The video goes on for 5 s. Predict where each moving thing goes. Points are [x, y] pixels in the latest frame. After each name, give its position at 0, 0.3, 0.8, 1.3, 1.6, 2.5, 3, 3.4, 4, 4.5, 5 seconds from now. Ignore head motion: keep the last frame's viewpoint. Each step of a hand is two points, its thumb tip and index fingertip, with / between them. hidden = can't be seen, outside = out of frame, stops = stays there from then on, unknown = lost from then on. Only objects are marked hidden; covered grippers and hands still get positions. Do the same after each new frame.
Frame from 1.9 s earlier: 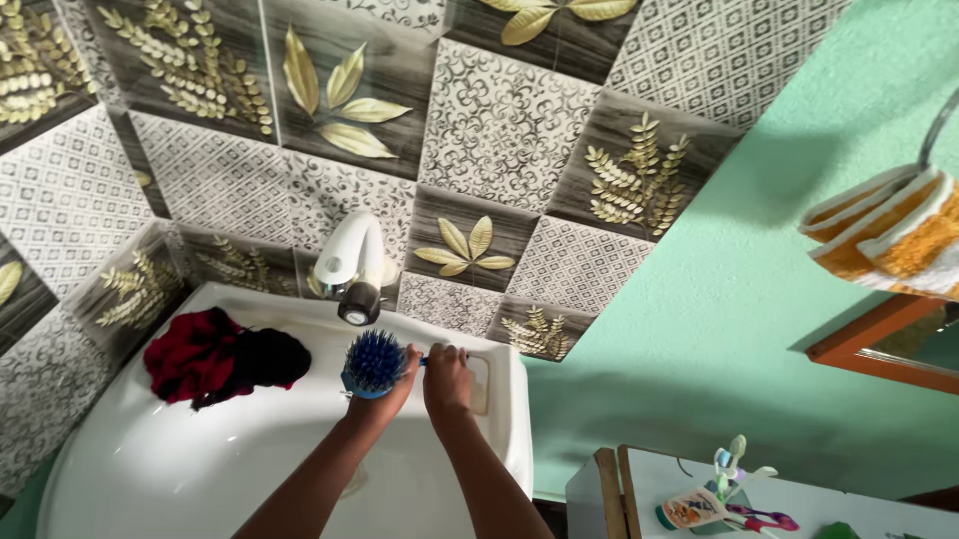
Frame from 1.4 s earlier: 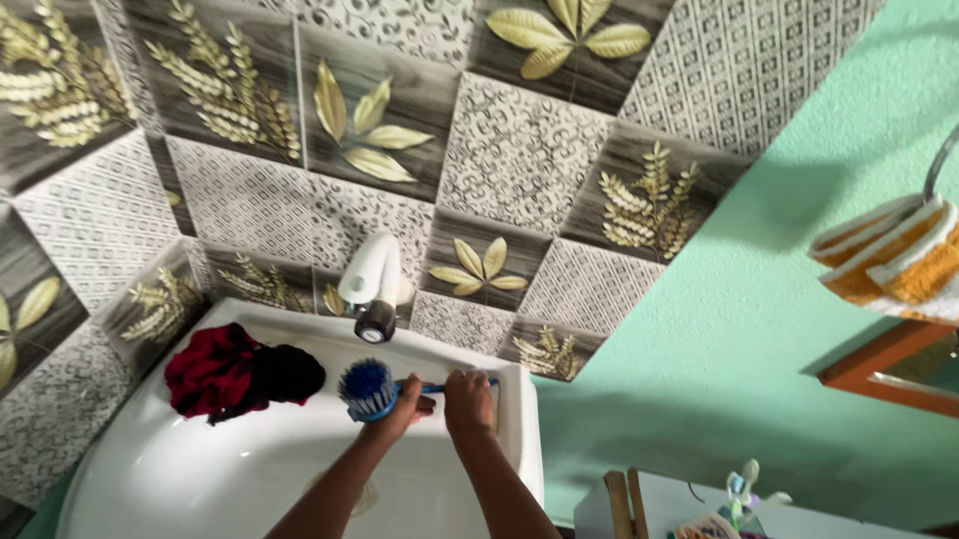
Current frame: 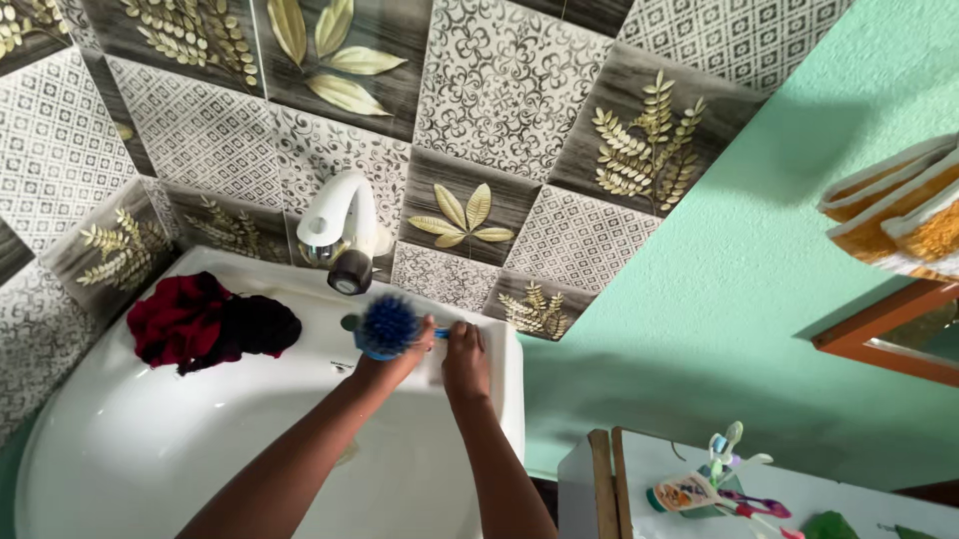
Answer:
blue scrub brush: [411, 331] [424, 327] [428, 319] [409, 309] [389, 311] [377, 327] [390, 339] [367, 360] [367, 369] [383, 365] [386, 344]
left hand: [431, 328]/[422, 341] [441, 332]/[446, 318] [449, 317]/[446, 301] [428, 309]/[424, 295] [421, 308]/[417, 310] [399, 327]/[401, 312] [411, 327]/[417, 339] [381, 343]/[397, 358] [387, 353]/[388, 346] [364, 332]/[387, 337] [402, 345]/[408, 344]
right hand: [457, 341]/[457, 328] [442, 329]/[441, 324] [431, 333]/[435, 330] [414, 321]/[417, 319] [427, 320]/[426, 317] [419, 332]/[420, 322] [446, 345]/[446, 338] [428, 364]/[428, 357] [411, 349]/[411, 325] [412, 351]/[412, 326] [421, 340]/[418, 328]

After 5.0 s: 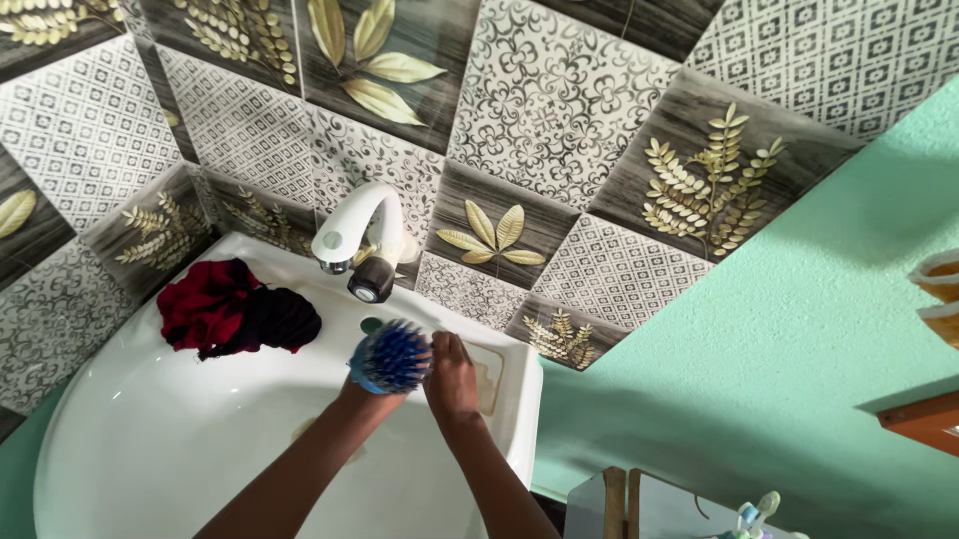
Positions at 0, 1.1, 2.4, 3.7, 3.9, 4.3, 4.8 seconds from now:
blue scrub brush: [402, 356] [507, 297] [514, 299] [515, 287] stops
left hand: [418, 359]/[425, 359] [511, 302]/[497, 304] [518, 300]/[506, 304] [517, 298]/[510, 299] [518, 299]/[505, 303] [520, 295]/[510, 300] [518, 289]/[512, 299]
right hand: [437, 357]/[435, 345] [457, 334]/[472, 308] stops

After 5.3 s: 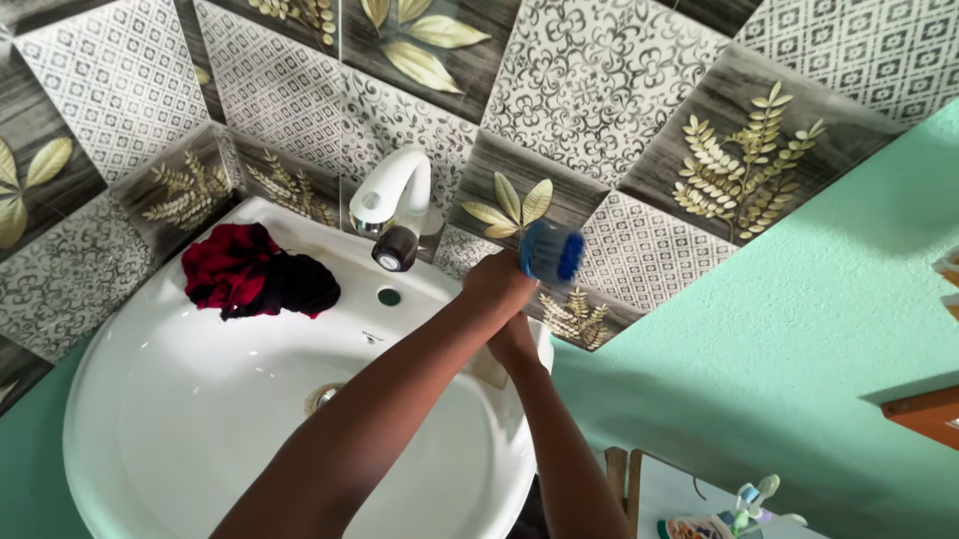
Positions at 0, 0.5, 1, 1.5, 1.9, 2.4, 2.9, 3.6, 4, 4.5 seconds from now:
blue scrub brush: [532, 264] [531, 265] [539, 271] [544, 267] [548, 278] [566, 278] [559, 286] [561, 292] [542, 290] [489, 319]
left hand: [534, 270]/[519, 278] [539, 274]/[523, 282] [537, 281]/[524, 288] [542, 286]/[528, 286] [549, 288]/[535, 294] [553, 288]/[550, 296] [554, 300]/[544, 300] [561, 305]/[546, 307] [550, 312]/[531, 310] [519, 318]/[489, 322]
right hand: [480, 318]/[488, 299] [488, 316]/[493, 306] [481, 318]/[493, 298] [485, 320]/[494, 302] [494, 328]/[509, 306] [491, 332]/[505, 303] [502, 339]/[515, 327] [500, 342]/[513, 338] [502, 361]/[510, 357] [456, 359]/[462, 338]

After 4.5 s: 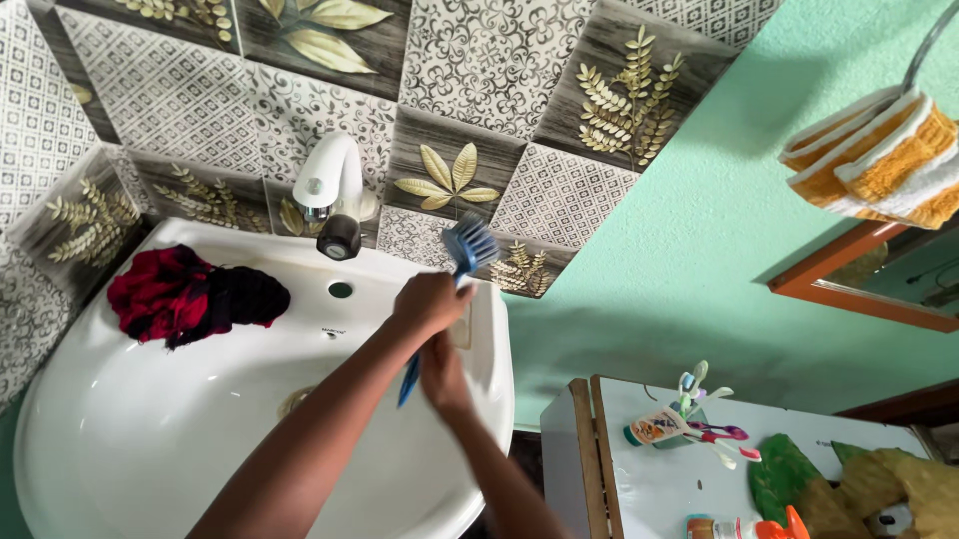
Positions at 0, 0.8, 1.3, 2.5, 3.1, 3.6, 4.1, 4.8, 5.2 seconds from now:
blue scrub brush: [447, 296] [430, 370] [431, 357] [352, 418] [409, 360] [427, 348] [374, 321] [318, 294] [339, 300]
left hand: [474, 288]/[447, 300] [430, 355]/[423, 365] [438, 335]/[420, 332] [368, 390]/[365, 393] [411, 338]/[400, 342] [429, 333]/[413, 342] [372, 308]/[371, 328] [333, 296]/[320, 303] [351, 293]/[342, 307]
right hand: [426, 341]/[425, 321] [434, 371]/[429, 396] [429, 374]/[417, 376] [354, 430]/[346, 441] [414, 382]/[413, 358] [442, 380]/[437, 376] [392, 344]/[392, 343] [338, 333]/[331, 304] [346, 329]/[339, 307]

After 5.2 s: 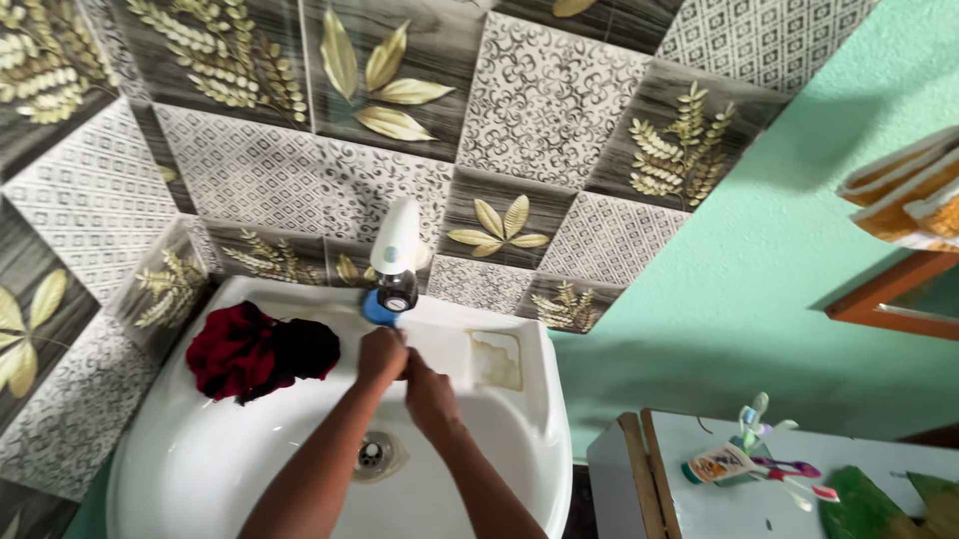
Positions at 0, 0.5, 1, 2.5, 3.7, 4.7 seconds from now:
blue scrub brush: [397, 338] [498, 417] [434, 417] [420, 473] stops
left hand: [406, 330]/[397, 343] [505, 391]/[498, 396] [445, 378]/[432, 375] [464, 352]/[465, 340] [488, 375]/[510, 361] [481, 386]/[485, 375]
right hand: [409, 370]/[402, 348] [498, 426]/[499, 411] [438, 433]/[440, 409] [479, 357]/[477, 354] [542, 385]/[522, 359] [544, 382]/[522, 353]

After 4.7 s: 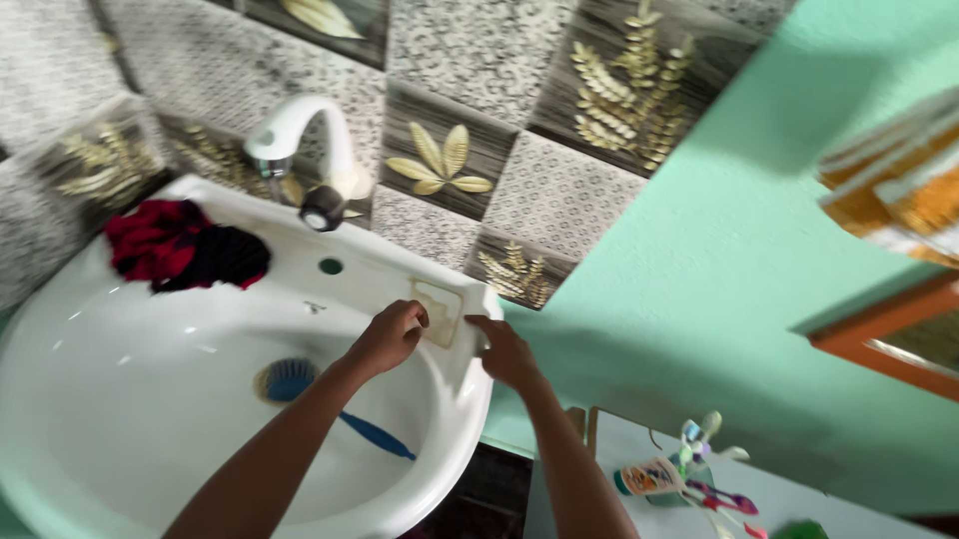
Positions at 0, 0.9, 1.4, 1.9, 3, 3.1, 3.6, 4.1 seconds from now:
blue scrub brush: [333, 410] [329, 353] [329, 361] [392, 373] [431, 345] [457, 357] [440, 404] [317, 402]
left hand: [417, 339]/[425, 330] [331, 365]/[340, 356] [340, 353]/[337, 346] [412, 389]/[407, 341] [440, 350]/[440, 319] [464, 355]/[462, 331] [456, 415]/[451, 380] [330, 391]/[332, 384]
right hand: [488, 354]/[473, 319] [337, 389]/[347, 384] [325, 387]/[321, 398] [383, 399]/[383, 405] [432, 368]/[431, 380] [452, 384]/[461, 381] [433, 418]/[438, 450] [299, 418]/[304, 433]

